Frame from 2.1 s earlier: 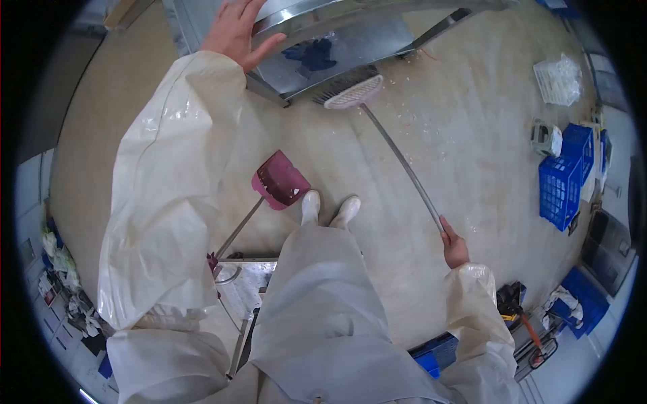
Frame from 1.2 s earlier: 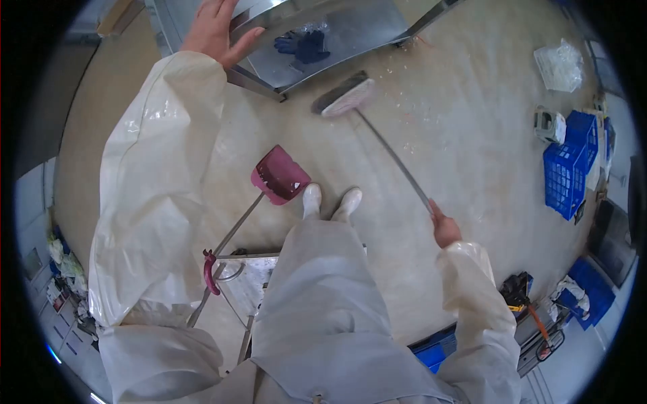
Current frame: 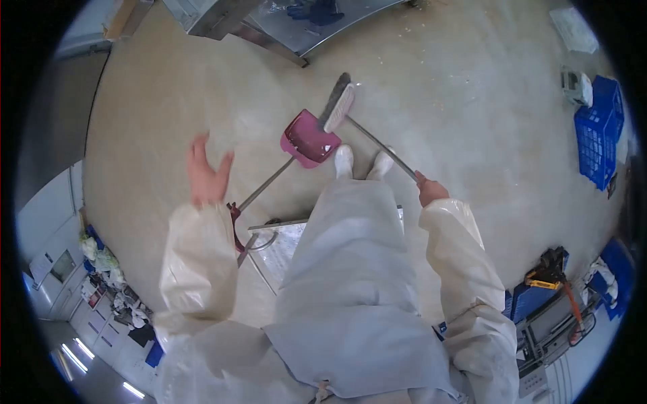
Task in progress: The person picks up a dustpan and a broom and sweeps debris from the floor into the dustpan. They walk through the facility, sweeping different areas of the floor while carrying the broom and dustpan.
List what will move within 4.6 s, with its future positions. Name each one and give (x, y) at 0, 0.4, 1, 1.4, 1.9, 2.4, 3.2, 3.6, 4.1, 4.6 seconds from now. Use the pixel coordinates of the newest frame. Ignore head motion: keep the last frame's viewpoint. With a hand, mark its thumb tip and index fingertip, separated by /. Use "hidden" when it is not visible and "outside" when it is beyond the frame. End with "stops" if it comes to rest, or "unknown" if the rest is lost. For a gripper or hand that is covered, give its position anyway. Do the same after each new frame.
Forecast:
pink broom with metal handle: (364, 131) (431, 134) (416, 168) (519, 182) (478, 116) (507, 115) (503, 85) (530, 55) outside (535, 84)
magenta long-handled dustpan: (306, 143) (306, 145) (314, 150) (330, 157) (354, 133) (380, 115) (393, 96) (414, 78) (427, 69) (423, 72)
left hand: (228, 154)/(207, 136) (247, 215)/(231, 201) (245, 220)/(238, 220) (276, 250)/(269, 250) (310, 227)/(297, 227) (360, 167)/(348, 167) (433, 105)/(420, 99) (463, 77)/(451, 68) (486, 60)/(475, 49) (491, 53)/(469, 34)
right hand: (425, 187)/(421, 174) (472, 202)/(473, 190) (457, 223)/(453, 207) (525, 235)/(525, 225) (498, 180)/(493, 166) (529, 184)/(527, 170) (533, 155)/(529, 140) (558, 125)/(555, 116) (508, 35)/(503, 29) (557, 147)/(554, 136)

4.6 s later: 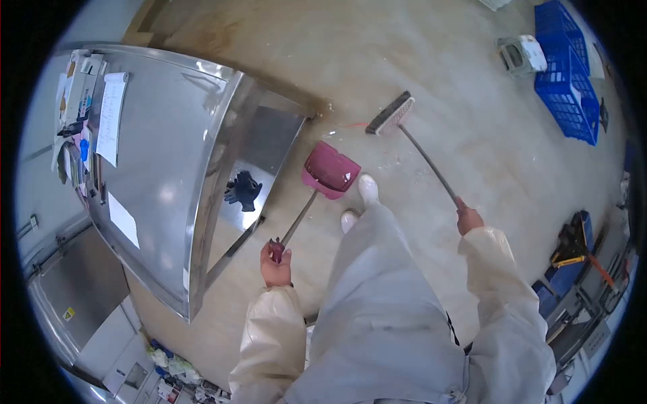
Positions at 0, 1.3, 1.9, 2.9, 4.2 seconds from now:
pink broom with metal handle: (417, 144) (449, 278) (453, 268) (510, 231) (567, 142)
left hand: (288, 250)/(270, 242) (288, 292)/(279, 286) (307, 289)/(298, 281) (367, 249)/(363, 247) (433, 187)/(434, 191)
right hand: (463, 213)/(460, 198) (430, 332)/(431, 328) (416, 288)/(416, 282) (484, 258)/(484, 253) (562, 178)/(560, 171)

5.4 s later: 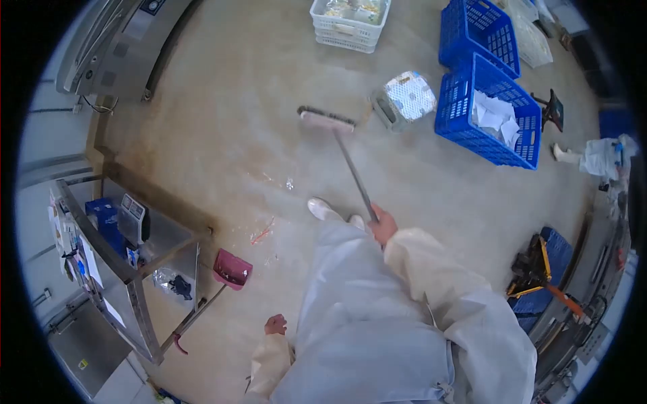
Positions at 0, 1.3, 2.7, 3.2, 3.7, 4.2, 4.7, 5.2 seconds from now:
pink broom with metal handle: (346, 155) (289, 172) (170, 129) (141, 58) (142, 78) (98, 124) (101, 127) (88, 145)
left hand: (281, 317)/(280, 315) (300, 286)/(299, 287) (237, 251)/(241, 250) (181, 191)/(186, 189) (160, 158)/(166, 159) (134, 164)/(138, 164) (145, 146)/(149, 143) (111, 131)/(115, 131)
right hand: (371, 224)/(374, 205) (333, 185)/(327, 183) (189, 131)/(192, 129) (155, 55)/(157, 55) (155, 74)/(156, 74) (107, 103)/(109, 104) (110, 116)/(111, 117) (91, 127)/(93, 128)

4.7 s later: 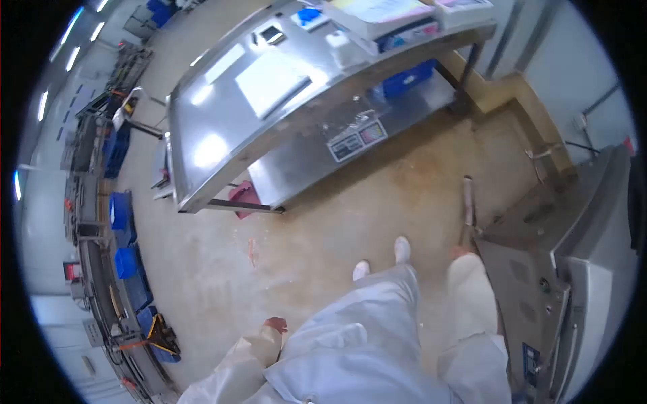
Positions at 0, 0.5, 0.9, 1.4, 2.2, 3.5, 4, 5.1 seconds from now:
pink broom with metal handle: (467, 214) (471, 168) (440, 172) (440, 195) (315, 263) (257, 243) (246, 265) (237, 272)
left hand: (284, 319)/(287, 320) (323, 322)/(322, 321) (326, 334)/(326, 334) (321, 324)/(321, 324) (301, 367)/(302, 366) (271, 365)/(275, 365) (270, 371)/(273, 371) (239, 368)/(242, 367)
right hand: (449, 254)/(447, 250) (479, 212)/(481, 203) (439, 219)/(444, 209) (452, 257)/(455, 244) (331, 299)/(334, 292) (282, 273)/(283, 264) (272, 290)/(272, 291) (249, 296)/(248, 297)

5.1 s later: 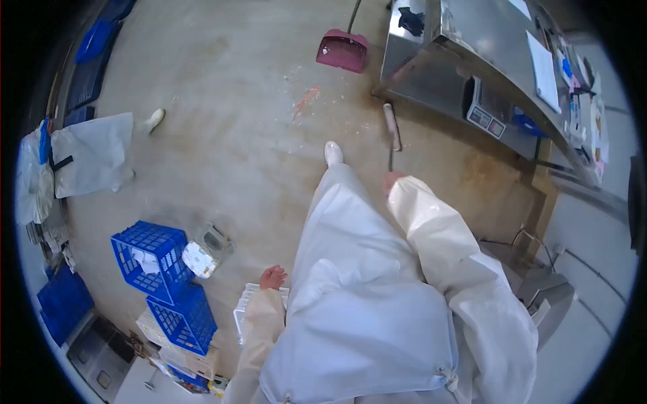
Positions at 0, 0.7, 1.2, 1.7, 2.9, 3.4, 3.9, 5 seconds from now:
pink broom with metal handle: (391, 144) (437, 168) (406, 167) (447, 168) (397, 147) (412, 180) (392, 183) (376, 158)
left hand: (278, 269)/(278, 267) (251, 201)/(251, 201) (233, 181)/(234, 183) (231, 190)/(231, 191) (245, 193)/(245, 194) (232, 190)/(232, 190) (208, 194)/(209, 194) (246, 50)/(247, 50)
right hand: (386, 183)/(385, 183) (424, 189)/(423, 191) (401, 228)/(409, 216) (422, 192)/(421, 194) (393, 204)/(399, 196) (386, 211)/(388, 208) (368, 227)/(376, 221) (343, 200)/(353, 195)

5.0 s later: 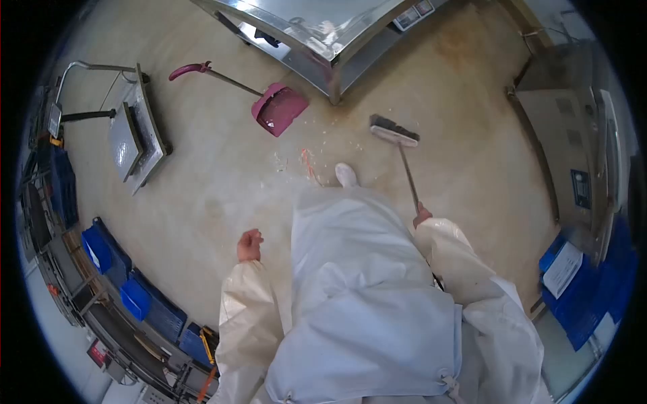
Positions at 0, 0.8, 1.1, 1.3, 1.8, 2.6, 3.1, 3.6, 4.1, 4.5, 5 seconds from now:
pink broom with metal handle: (404, 160) (360, 173) (376, 159) (409, 126) (372, 157) (265, 180) (231, 123) (295, 205) (316, 205) (287, 244) (334, 239)
magenta long-handled dustpan: (276, 106) (276, 106) (275, 108) (274, 108) (264, 131) (261, 202) stops
left hand: (258, 234)/(257, 232) (191, 89)/(185, 62) (197, 78)/(195, 63) (202, 86)/(199, 80) (179, 172)/(171, 171) (188, 272)/(187, 276) (197, 270)/(196, 275) (199, 268)/(197, 271) stops
right hand: (420, 211)/(421, 200) (357, 238)/(364, 223) (366, 233)/(376, 220) (400, 178)/(407, 169) (380, 227)/(386, 210) (304, 241)/(303, 223) (255, 148)/(261, 140) (334, 256)/(334, 242) (313, 245)/(316, 233) (302, 295)/(311, 284) (321, 270)/(322, 268)

